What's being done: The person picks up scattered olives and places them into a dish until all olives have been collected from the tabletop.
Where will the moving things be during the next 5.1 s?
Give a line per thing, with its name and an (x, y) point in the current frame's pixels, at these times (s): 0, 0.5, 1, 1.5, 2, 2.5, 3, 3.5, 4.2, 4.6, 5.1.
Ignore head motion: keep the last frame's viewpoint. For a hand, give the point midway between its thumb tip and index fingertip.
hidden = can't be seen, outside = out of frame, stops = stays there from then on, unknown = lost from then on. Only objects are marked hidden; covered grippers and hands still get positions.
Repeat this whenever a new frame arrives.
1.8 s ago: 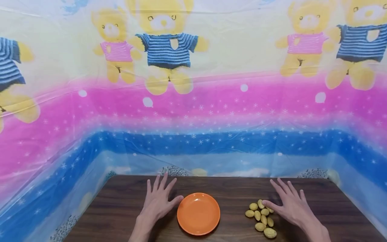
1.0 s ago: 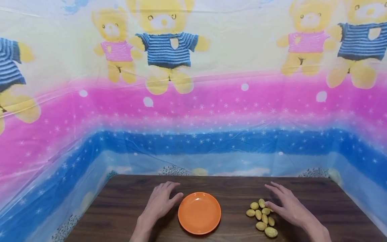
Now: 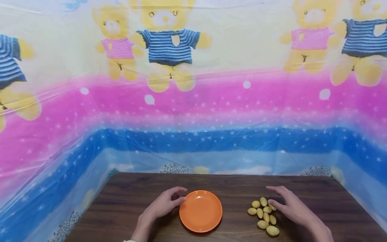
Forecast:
yellow-green olive: (273, 207) (273, 207) (273, 207) (273, 207) (273, 207) (273, 207) (273, 207) (273, 207) (272, 204) (271, 203) (267, 199)
right hand: (259, 190) (259, 191) (258, 191) (258, 190) (259, 190) (259, 192) (260, 195) (262, 200) (262, 200) (262, 198) (258, 194)

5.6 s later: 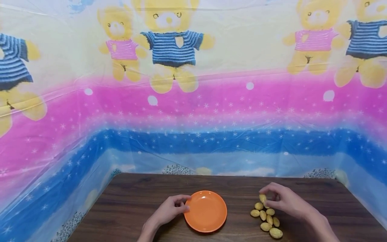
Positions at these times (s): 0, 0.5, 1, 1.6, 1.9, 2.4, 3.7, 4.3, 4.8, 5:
yellow-green olive: (262, 198) (254, 195) (246, 194) (233, 195) (228, 197) (220, 198) (206, 198) stops
right hand: (254, 194) (246, 192) (238, 191) (226, 192) (221, 193) (214, 194) (201, 195) (199, 197) (200, 197) (202, 194)

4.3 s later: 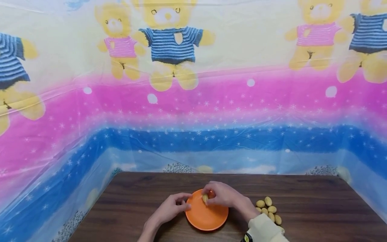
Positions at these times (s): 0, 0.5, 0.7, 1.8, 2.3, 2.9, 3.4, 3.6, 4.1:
right hand: (200, 196) (201, 196) (203, 192) (214, 192) (219, 193) (225, 194) (230, 194) (232, 193) (239, 192)

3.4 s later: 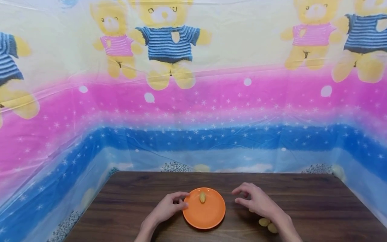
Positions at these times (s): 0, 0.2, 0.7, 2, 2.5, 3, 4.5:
right hand: (227, 193) (229, 192) (236, 190) (250, 191) stops

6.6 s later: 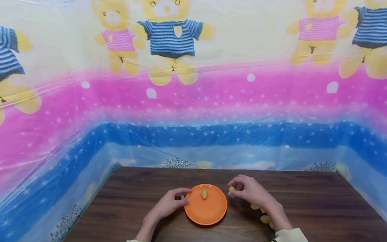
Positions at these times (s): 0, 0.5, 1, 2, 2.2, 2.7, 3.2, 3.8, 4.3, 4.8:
yellow-green olive: (232, 190) (225, 190) (219, 191) (212, 191) stops
right hand: (222, 186) (216, 186) (211, 187) (204, 187) (203, 188) (202, 189) (206, 187) (214, 188) (221, 190) (234, 190)

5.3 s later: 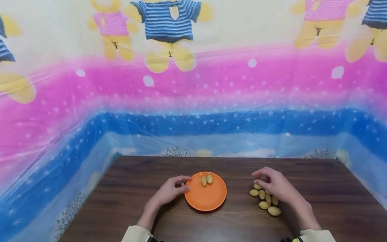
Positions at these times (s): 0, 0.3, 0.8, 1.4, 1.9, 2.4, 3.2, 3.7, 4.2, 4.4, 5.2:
yellow-green olive: (270, 192) (270, 192) (270, 192) (270, 192) (271, 193) (271, 187) (255, 178) (237, 177) (223, 177) (220, 178) (212, 183)
right hand: (247, 175) (252, 175) (255, 178) (257, 183) (262, 186) (261, 181) (247, 175) (230, 174) (217, 174) (213, 175) (206, 180)

